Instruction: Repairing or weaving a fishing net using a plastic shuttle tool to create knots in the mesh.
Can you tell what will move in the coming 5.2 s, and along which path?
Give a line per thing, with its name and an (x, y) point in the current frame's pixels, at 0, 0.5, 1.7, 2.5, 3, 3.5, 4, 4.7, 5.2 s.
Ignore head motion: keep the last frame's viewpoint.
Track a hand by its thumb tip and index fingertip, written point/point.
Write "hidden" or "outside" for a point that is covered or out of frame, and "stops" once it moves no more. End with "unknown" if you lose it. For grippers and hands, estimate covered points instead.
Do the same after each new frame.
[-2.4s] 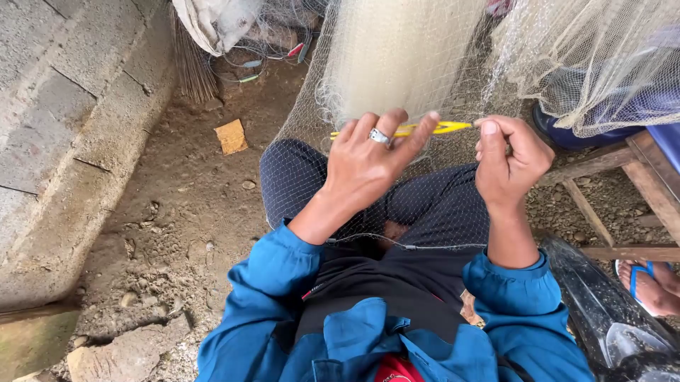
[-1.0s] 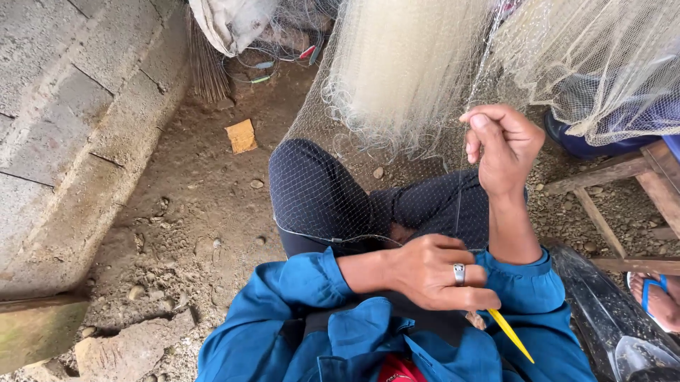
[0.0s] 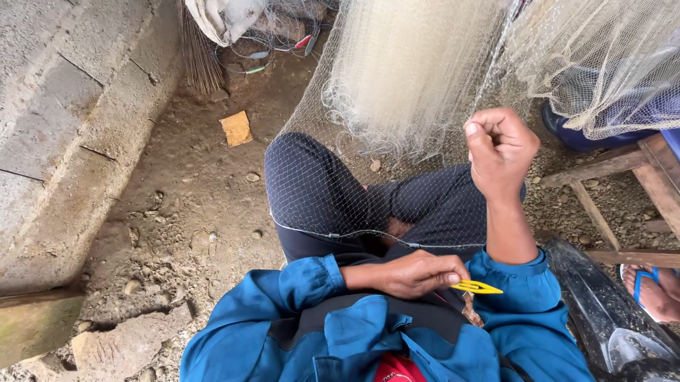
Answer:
yellow plastic netting shuttle: (459, 284) (360, 147) outside outside outside (484, 54) (480, 48) (474, 105) (387, 242)
translucent nylon fishing net: (409, 101) (402, 92) (418, 110) (427, 104) (431, 102) (427, 98) (426, 94) (427, 57) (409, 83)
left hand: (458, 275)/(467, 280) (347, 148)/(366, 143) (464, 30)/(443, 42) (486, 27)/(465, 35) (489, 34)/(475, 34) (486, 29)/(484, 35) (480, 22)/(476, 37) (486, 119)/(485, 122) (378, 232)/(417, 237)
right hand: (470, 121)/(466, 124) (472, 85)/(486, 74) (506, 81)/(504, 95) (508, 84)/(509, 97) (509, 86)/(510, 96) (509, 84)/(510, 96) (509, 87)/(510, 94) (501, 95)/(501, 106) (496, 85)/(498, 86)

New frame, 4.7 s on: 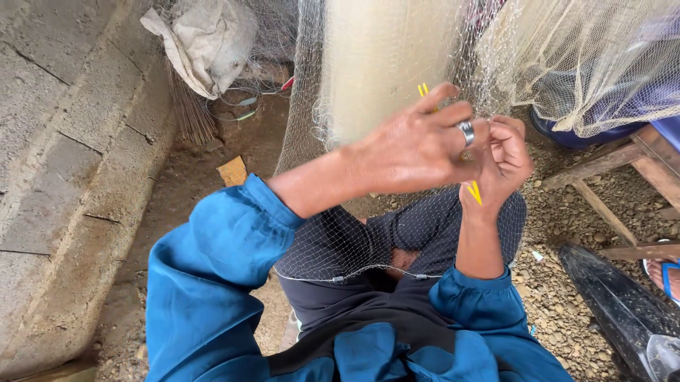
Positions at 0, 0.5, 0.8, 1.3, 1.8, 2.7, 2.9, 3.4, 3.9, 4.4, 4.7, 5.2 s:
yellow plastic netting shuttle: (449, 143) (379, 307) (263, 354) outside outside outside outside (340, 153) (346, 147) (385, 152) (401, 150) (346, 300)
translucent nylon fishing net: (398, 101) (386, 125) (375, 128) (366, 132) (356, 137) (353, 143) (356, 140) (360, 117) (365, 117) (363, 111) (361, 94) (361, 135)
left hand: (465, 154)/(464, 160) (368, 300)/(410, 297) (271, 349)/(288, 343) outside (287, 373)/(318, 377) outside outside (347, 154)/(362, 145) (348, 148)/(364, 141) (389, 162)/(411, 153) (423, 161)/(416, 152) (336, 298)/(365, 294)
right hand: (476, 128)/(478, 137) (470, 117)/(472, 118) (459, 117)/(464, 122) (451, 124)/(463, 119) (411, 127)/(415, 110) (414, 134)/(416, 127) (426, 134)/(429, 129) (428, 142)/(425, 143) (419, 143)/(416, 142) (417, 150)/(415, 152) (410, 154)/(410, 164) (409, 151)/(408, 149)

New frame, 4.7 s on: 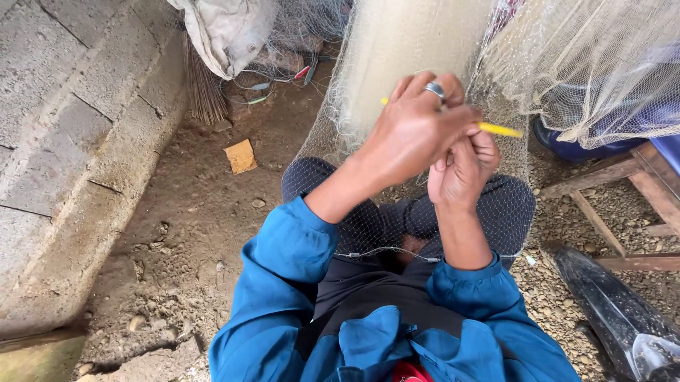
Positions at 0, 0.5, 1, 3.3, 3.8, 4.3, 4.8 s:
yellow plastic netting shuttle: (457, 119) (399, 250) (417, 267) hidden (639, 258) (469, 162) (433, 121)
translucent nylon fishing net: (412, 69) (410, 107) (404, 109) (405, 90) (397, 109) (389, 107) (396, 105)
left hand: (478, 130)/(470, 122) (392, 247)/(416, 247) (407, 258)/(420, 261) (661, 56)/(668, 42) (597, 220)/(658, 242) (449, 173)/(461, 155) (427, 132)/(430, 114)
right hand: (451, 132)/(451, 141) (455, 126)/(455, 124) (454, 122)/(454, 120) (420, 125)/(411, 126) (467, 105)/(455, 110) (480, 82)/(481, 80) (473, 80)/(473, 76)

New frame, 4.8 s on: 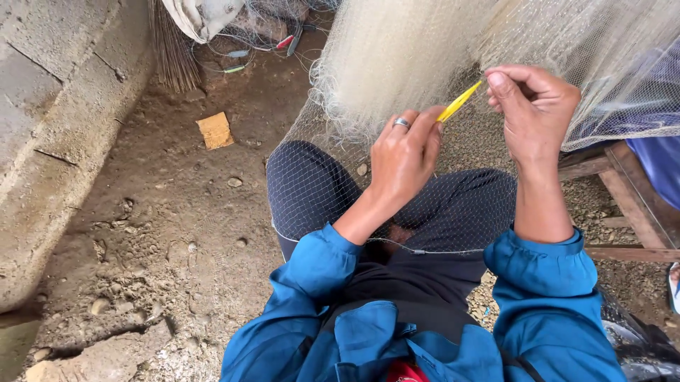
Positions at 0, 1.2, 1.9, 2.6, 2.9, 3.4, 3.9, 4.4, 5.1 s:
yellow plastic netting shuttle: (444, 115) (442, 99) (452, 96) (500, 68) (426, 1) (402, 18) (394, 6) hidden (493, 41)
translucent nylon fishing net: (404, 93) (416, 85) (420, 80) (395, 92) (424, 106) (413, 110) (413, 113) (418, 117) (430, 154)
left hand: (436, 127)/(440, 106) (431, 113)/(436, 94) (438, 108)/(446, 88) (491, 78)/(505, 59) (420, 19)/(426, 12) (371, 18)/outside outside (372, 53)/(355, 22) (438, 94)/(458, 31)
right hand: (491, 73)/(491, 69) (483, 57)/(487, 54) (496, 63)/(493, 60) (492, 83)/(478, 79) (485, 89)/(486, 84) (458, 84)/(461, 88) (457, 89)/(458, 96) (470, 86)/(476, 90) (465, 74)/(470, 89)

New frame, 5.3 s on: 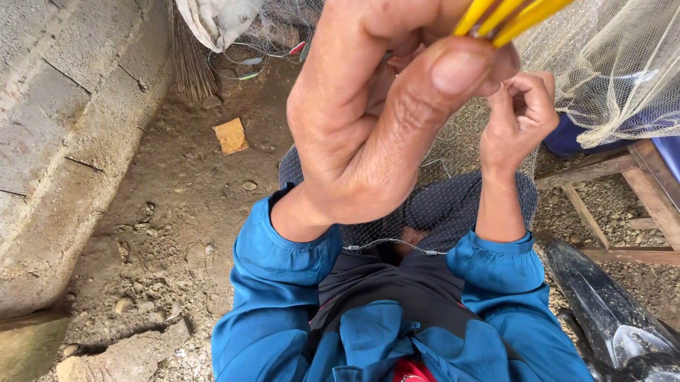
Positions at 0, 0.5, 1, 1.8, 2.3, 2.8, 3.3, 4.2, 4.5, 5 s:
yellow plastic netting shuttle: (499, 19) (431, 14) (390, 11) (389, 54) (366, 78) (353, 59) (281, 39) (374, 119) (372, 192) (310, 190)
translucent nylon fishing net: (452, 149) (432, 112) (432, 101) (419, 77) (419, 77) (447, 83) (459, 94) (449, 101) (448, 98) (444, 102)
left hand: (456, 68)/(465, 17) outside (388, 27)/(392, 8) (366, 72)/(380, 46) (359, 95)/(365, 73) (349, 84)/(346, 61) (295, 67)/(281, 34) (377, 131)/(383, 112) (388, 182)/(400, 175) (336, 186)/(339, 181)
right hand: (496, 82)/(497, 86) (506, 94)/(502, 98) (475, 121)/(468, 126) (312, 256)/(320, 251) (470, 64)/(550, 47) (550, 76)/(555, 79) (558, 83)/(561, 84) (572, 85)/(618, 72) (572, 88)/(623, 75) (569, 92)/(619, 80)

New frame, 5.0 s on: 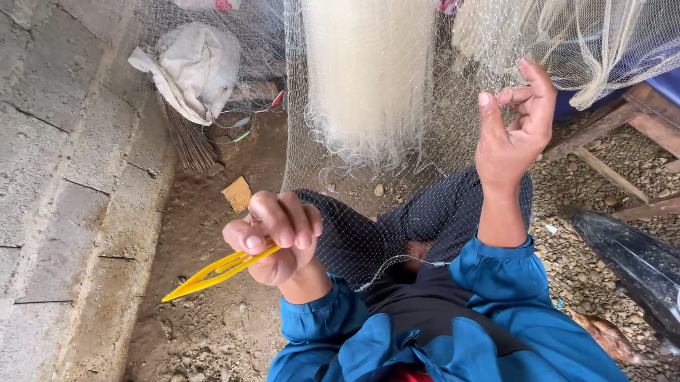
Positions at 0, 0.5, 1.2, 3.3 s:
yellow plastic netting shuttle: (234, 265) (254, 274) (336, 207) hidden
translucent nylon fishing net: (393, 122) (396, 123) (394, 124) (375, 158)
left hand: (264, 252)/(257, 250) (284, 269)/(277, 262) (339, 219)/(340, 204) unknown

